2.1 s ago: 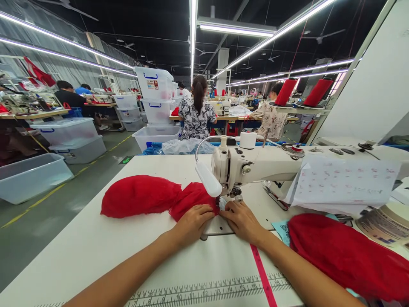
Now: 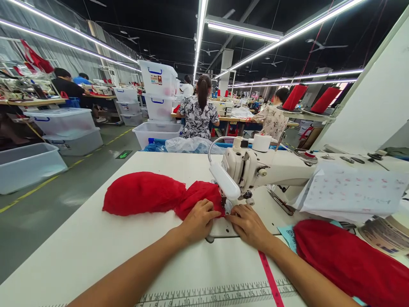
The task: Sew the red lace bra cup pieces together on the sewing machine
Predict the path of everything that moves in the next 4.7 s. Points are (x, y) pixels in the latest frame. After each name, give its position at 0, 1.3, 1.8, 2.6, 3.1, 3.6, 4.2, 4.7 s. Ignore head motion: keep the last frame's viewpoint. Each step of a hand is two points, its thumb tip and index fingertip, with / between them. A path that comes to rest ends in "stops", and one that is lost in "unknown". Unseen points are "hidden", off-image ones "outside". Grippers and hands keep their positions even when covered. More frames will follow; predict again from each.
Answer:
red lace bra cup piece: (199, 197) (200, 196) (199, 194) (202, 213) (198, 227) (199, 226) (196, 212) (196, 208)
left hand: (211, 218)/(222, 217) (212, 220)/(225, 218) (212, 213)/(225, 213) (226, 235)/(220, 227) (226, 239)/(227, 215) (227, 237)/(229, 216) (221, 232)/(225, 219) (221, 225)/(224, 210)
right hand: (234, 219)/(224, 219) (234, 217)/(225, 214) (236, 213)/(228, 209) (237, 219)/(227, 215) (233, 225)/(227, 225) (233, 225)/(228, 227) (233, 219)/(226, 219) (233, 220)/(226, 216)

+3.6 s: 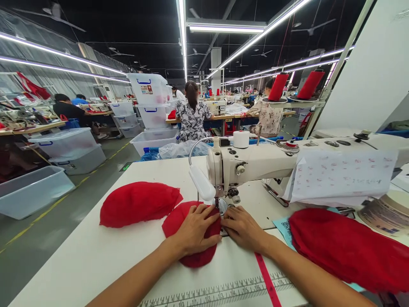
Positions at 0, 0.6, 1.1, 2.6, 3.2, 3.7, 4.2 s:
red lace bra cup piece: (192, 230) (189, 216) (188, 213) (167, 273) (156, 275) (160, 251) (211, 286)
left hand: (220, 238)/(222, 216) (214, 234)/(218, 220) (214, 226)/(217, 211) (198, 277)/(195, 236) (169, 273)/(176, 249) (175, 268)/(174, 248) (222, 278)/(223, 262)
right hand: (226, 225)/(221, 228) (226, 219)/(219, 220) (226, 220)/(219, 217) (218, 238)/(210, 238) (222, 247)/(216, 248) (223, 304)/(225, 291) outside/(270, 270)

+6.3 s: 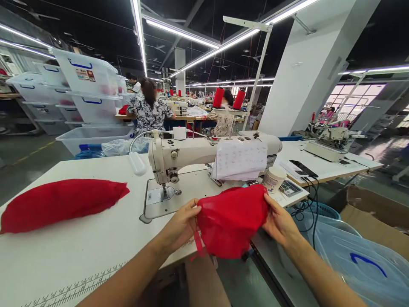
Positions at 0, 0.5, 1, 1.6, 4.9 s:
red lace bra cup piece: (231, 220) (234, 202) (250, 203) (246, 199) (247, 207)
red lace bra cup piece: (63, 202) (63, 202) (63, 202) hidden (98, 259)
left hand: (206, 207)/(203, 209) (212, 178)/(211, 180) (237, 175)/(242, 177) (241, 214)/(253, 191) (101, 191)/(97, 202)
right hand: (261, 196)/(257, 192) (264, 191)/(261, 184) (276, 199)/(268, 193) (281, 203)/(271, 201) (176, 245)/(182, 213)

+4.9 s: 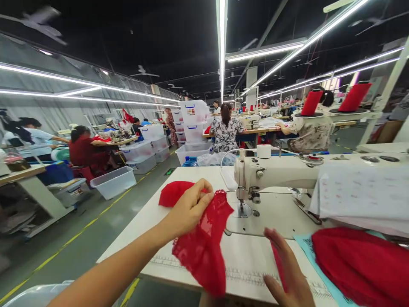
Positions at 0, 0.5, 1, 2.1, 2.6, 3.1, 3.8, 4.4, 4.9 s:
red lace bra cup piece: (204, 241) (244, 253) (228, 242) (221, 242) (216, 235) (217, 215) (220, 207) (217, 205) (217, 204)
left hand: (215, 193)/(212, 200) (221, 203)/(214, 208) (212, 212)/(206, 209) (225, 210)/(238, 215) (247, 231)/(243, 217) (246, 233)/(239, 201) (242, 224)/(242, 200) (235, 222)/(246, 221) (235, 220)/(245, 218)

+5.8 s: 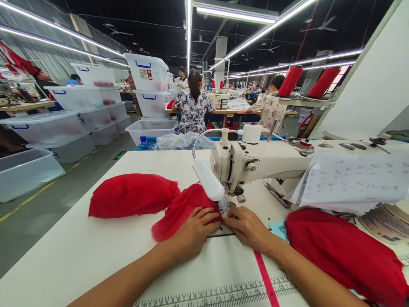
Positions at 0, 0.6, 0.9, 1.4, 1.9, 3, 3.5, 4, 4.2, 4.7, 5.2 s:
red lace bra cup piece: (186, 211) (186, 210) (187, 205) (188, 200) (187, 200) (185, 235) (204, 261) (194, 269) (194, 267) (196, 268) (192, 264)
left hand: (203, 231)/(223, 226) (200, 233)/(221, 225) (203, 222)/(218, 218) (202, 213)/(216, 208) (201, 213)/(215, 207) (208, 218)/(206, 200) (180, 242)/(185, 222) (177, 256)/(173, 254) (182, 254)/(185, 240) (194, 237)/(185, 244) (191, 234)/(184, 239)
right hand: (232, 221)/(222, 224) (228, 221)/(222, 224) (226, 215)/(220, 215) (228, 216)/(226, 218) (230, 224)/(228, 227) (233, 224)/(229, 229) (241, 221)/(232, 220) (222, 263)/(211, 254) (204, 284)/(193, 270) (242, 287)/(236, 281) (237, 255)/(226, 257)

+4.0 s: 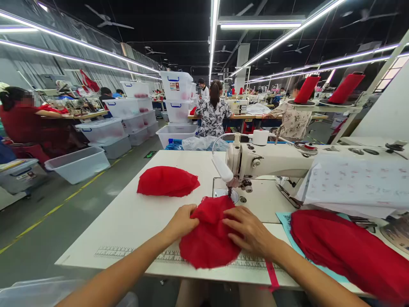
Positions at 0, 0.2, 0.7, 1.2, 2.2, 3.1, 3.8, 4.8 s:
red lace bra cup piece: (210, 232) (209, 230) (211, 230) (208, 229) (205, 228) (204, 227) (205, 224) (201, 220)
left hand: (197, 223)/(195, 220) (201, 220)/(203, 212) (210, 209)/(204, 214) (208, 207)/(203, 211) (200, 208)/(196, 213) (201, 209)/(196, 209) (202, 208)/(197, 208) (229, 227)/(228, 239)
right hand: (230, 232)/(223, 225) (216, 242)/(209, 232) (244, 251)/(240, 247) (243, 230)/(234, 231) (241, 232)/(230, 231) (240, 232)/(227, 225) (242, 232)/(233, 236) (244, 232)/(236, 235)

